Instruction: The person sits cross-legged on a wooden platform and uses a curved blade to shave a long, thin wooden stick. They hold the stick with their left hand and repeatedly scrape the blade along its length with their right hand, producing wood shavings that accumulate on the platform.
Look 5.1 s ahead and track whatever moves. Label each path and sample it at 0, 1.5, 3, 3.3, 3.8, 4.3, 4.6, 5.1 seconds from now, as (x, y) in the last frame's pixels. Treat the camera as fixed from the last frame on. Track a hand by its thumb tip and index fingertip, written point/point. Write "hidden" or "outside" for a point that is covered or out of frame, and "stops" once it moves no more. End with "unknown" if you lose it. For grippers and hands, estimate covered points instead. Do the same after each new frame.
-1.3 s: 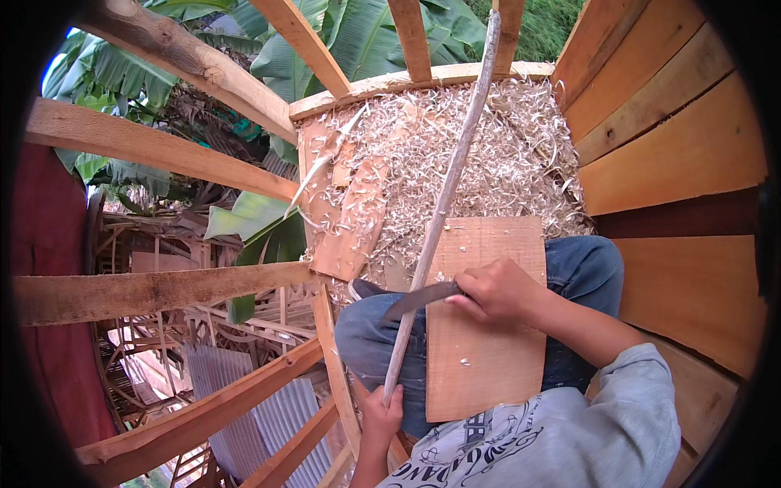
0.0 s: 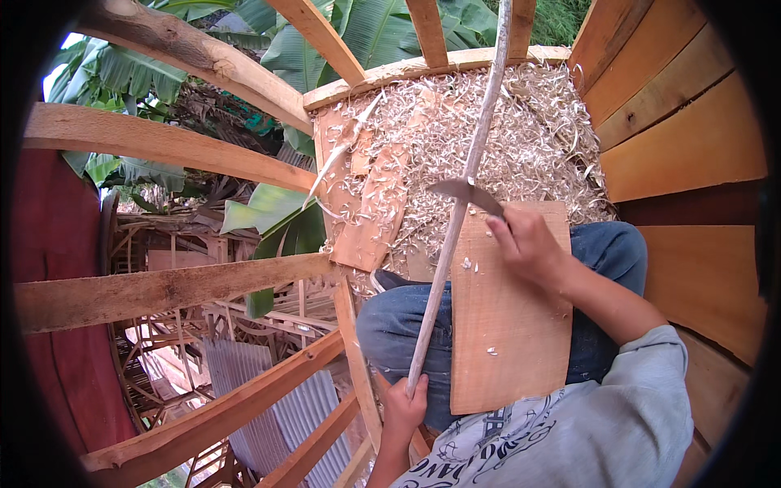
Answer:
long thin wooden stick: (465, 195) (451, 193) (448, 192) (440, 191) (435, 195) (420, 195) (421, 197) (405, 202)
curved knife: (480, 198) (448, 272) (475, 170) (449, 230) (463, 164) (467, 157) (471, 168) (463, 175)
left hand: (425, 377)/(419, 394) (420, 377)/(415, 395) (419, 377)/(414, 395) (418, 378)/(414, 396) (417, 377)/(412, 397) (414, 377)/(409, 398) (408, 376)/(401, 396) (405, 376)/(400, 394)
right hand: (486, 225)/(498, 230) (471, 258)/(491, 251) (473, 216)/(490, 220) (461, 272)/(482, 258) (470, 203)/(493, 205) (481, 172)/(498, 176) (501, 219)/(513, 220) (486, 203)/(493, 205)

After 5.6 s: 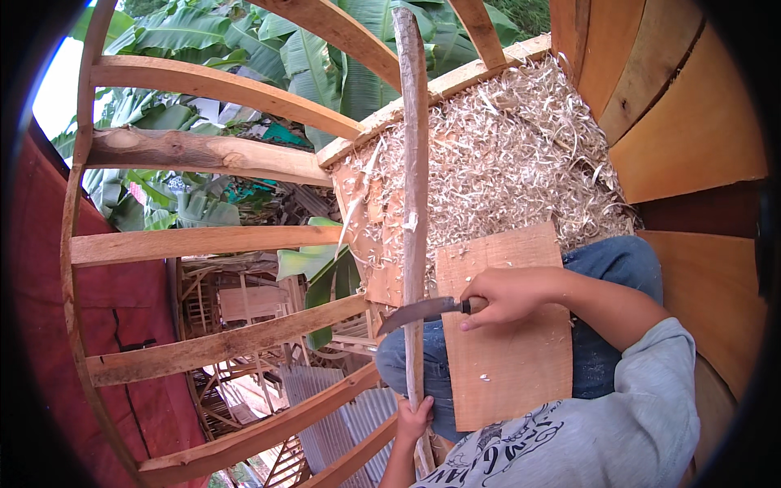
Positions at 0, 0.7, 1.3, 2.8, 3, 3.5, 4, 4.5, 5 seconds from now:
long thin wooden stick: (414, 238) (411, 247) (409, 237) (431, 234) (436, 234) (443, 246) (437, 235) (454, 225) (454, 226)
curved knife: (437, 306) (438, 235) (437, 217) (451, 252) (461, 205) (460, 219) (452, 247) (454, 236) (447, 235)
right hand: (462, 320)/(473, 308) (465, 280)/(477, 277) (460, 251)/(467, 246) (471, 264)/(484, 255) (473, 224)/(495, 223) (466, 223)/(506, 222) (459, 259)/(501, 248) (462, 246)/(499, 241) (457, 242)/(492, 235)

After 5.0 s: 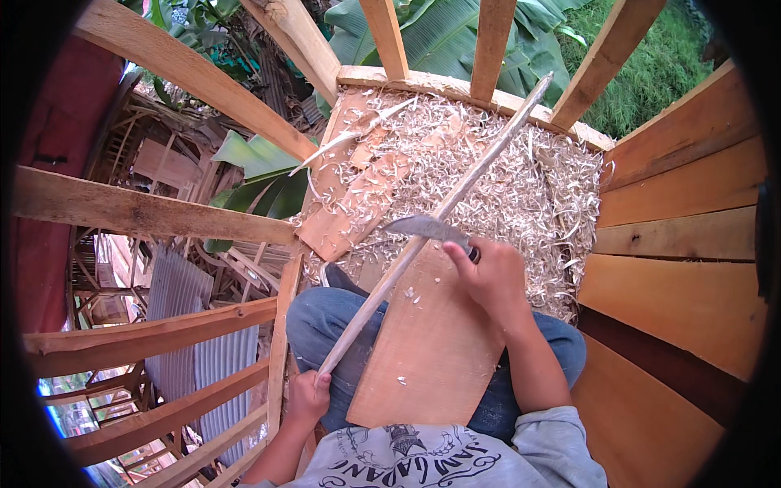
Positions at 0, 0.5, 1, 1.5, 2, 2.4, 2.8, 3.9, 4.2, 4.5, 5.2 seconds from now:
long thin wooden stick: (432, 220) (427, 224) (431, 218) (432, 215) (425, 207) (419, 208) (418, 209) (413, 206) (417, 211) (415, 205) (404, 201)
curved knife: (439, 229) (442, 219) (507, 167) (518, 171) (424, 251) (492, 185) (499, 185) (486, 185) (503, 177) (499, 173) (434, 227)
left hand: (331, 375)/(319, 391) (328, 376)/(318, 391) (328, 377)/(316, 390) (320, 373)/(309, 386) (315, 373)/(306, 386) stops
right hand: (452, 243)/(475, 255) (458, 228)/(479, 250) (511, 188)/(516, 227) (521, 194)/(519, 225) (440, 267)/(468, 268) (490, 217)/(494, 242) (500, 211)/(498, 236) (496, 207)/(491, 232) (510, 199)/(501, 236) (499, 205)/(491, 228) (473, 218)/(474, 236)

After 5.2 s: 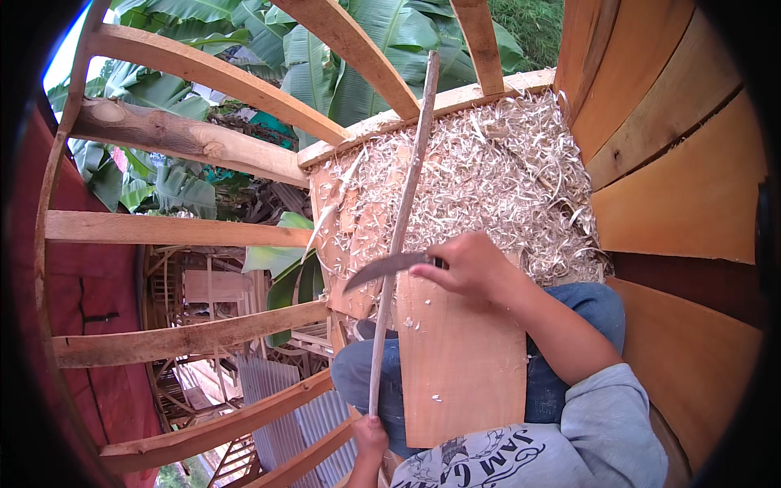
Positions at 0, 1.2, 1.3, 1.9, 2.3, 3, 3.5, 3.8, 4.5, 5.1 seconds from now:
curved knife: (399, 262) (410, 228) (427, 178) (430, 190) (402, 239) (416, 205) (417, 220) (402, 253) (442, 163) (454, 145)
right hand: (423, 240)/(446, 249) (427, 244)/(450, 248) (441, 199)/(456, 226) (441, 221)/(467, 235) (427, 232)/(447, 240) (431, 225)/(452, 241) (430, 233)/(459, 242) (434, 218)/(456, 234) (450, 185)/(459, 216) (463, 168)/(471, 202)

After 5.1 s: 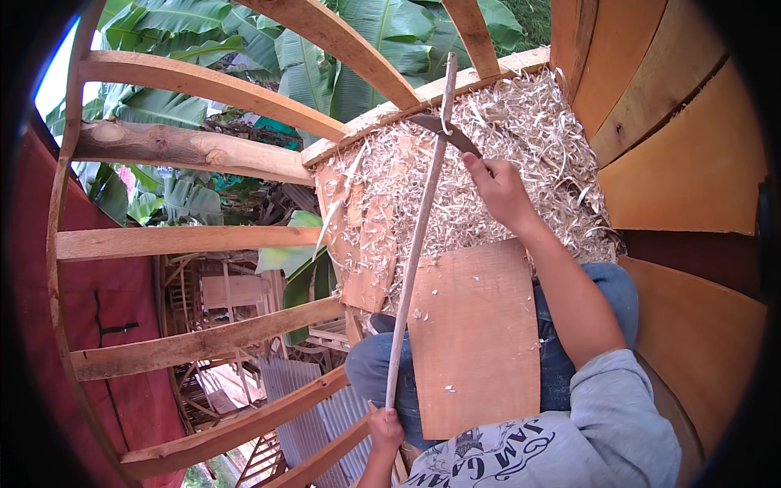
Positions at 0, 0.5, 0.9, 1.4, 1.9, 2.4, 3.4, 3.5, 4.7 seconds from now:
long thin wooden stick: (417, 237) (412, 239) (417, 238) (425, 236) (439, 242) (394, 278) (431, 360) (432, 361) (388, 330)
curved knife: (454, 135) (417, 194) (415, 204) (477, 121) (494, 146) (484, 155) (515, 200) (514, 202) (530, 247)
left hand: (391, 409)/(392, 424) (392, 412)/(392, 426) (392, 412)/(392, 426) (397, 411)/(396, 423) (400, 396)/(404, 411) (396, 390)/(413, 402) (397, 432)/(414, 447) (397, 432)/(412, 447) (397, 426)/(402, 426)
right hand: (464, 157)/(476, 192) (433, 209)/(454, 224) (433, 215)/(458, 224) (487, 150)/(497, 187) (485, 158)/(500, 178) (492, 181)/(507, 191) (510, 222)/(524, 237) (508, 222)/(521, 237) (509, 247)/(519, 258)

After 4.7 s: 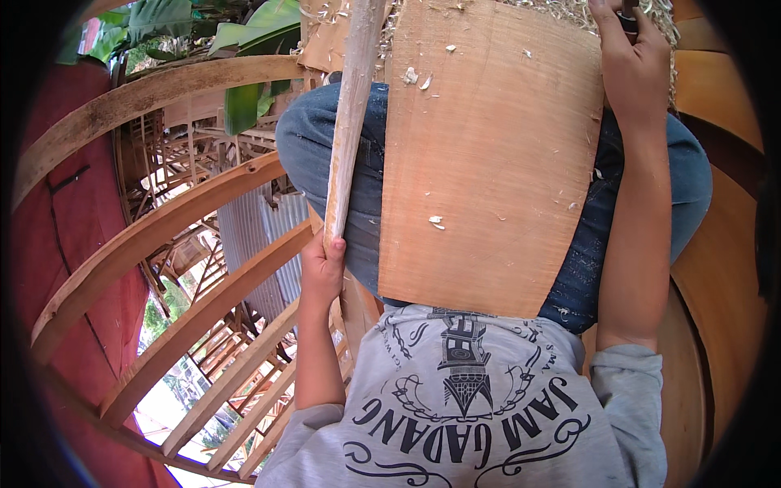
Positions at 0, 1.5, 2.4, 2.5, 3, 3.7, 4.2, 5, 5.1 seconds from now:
long thin wooden stick: (354, 91) (396, 107) (387, 98) (384, 97) (395, 98) (424, 68) (409, 67) (385, 69) (388, 69)
curved knife: (627, 15) outside outside outside outside outside (446, 87) outside outside
left hand: (338, 236)/(345, 238) (360, 223)/(350, 228) (357, 220)/(347, 231) (359, 219)/(348, 228) (362, 219)/(350, 230) (361, 209)/(350, 234) (357, 201)/(350, 229) stops
right hand: outside/(602, 23) (639, 8)/(650, 27) unknown

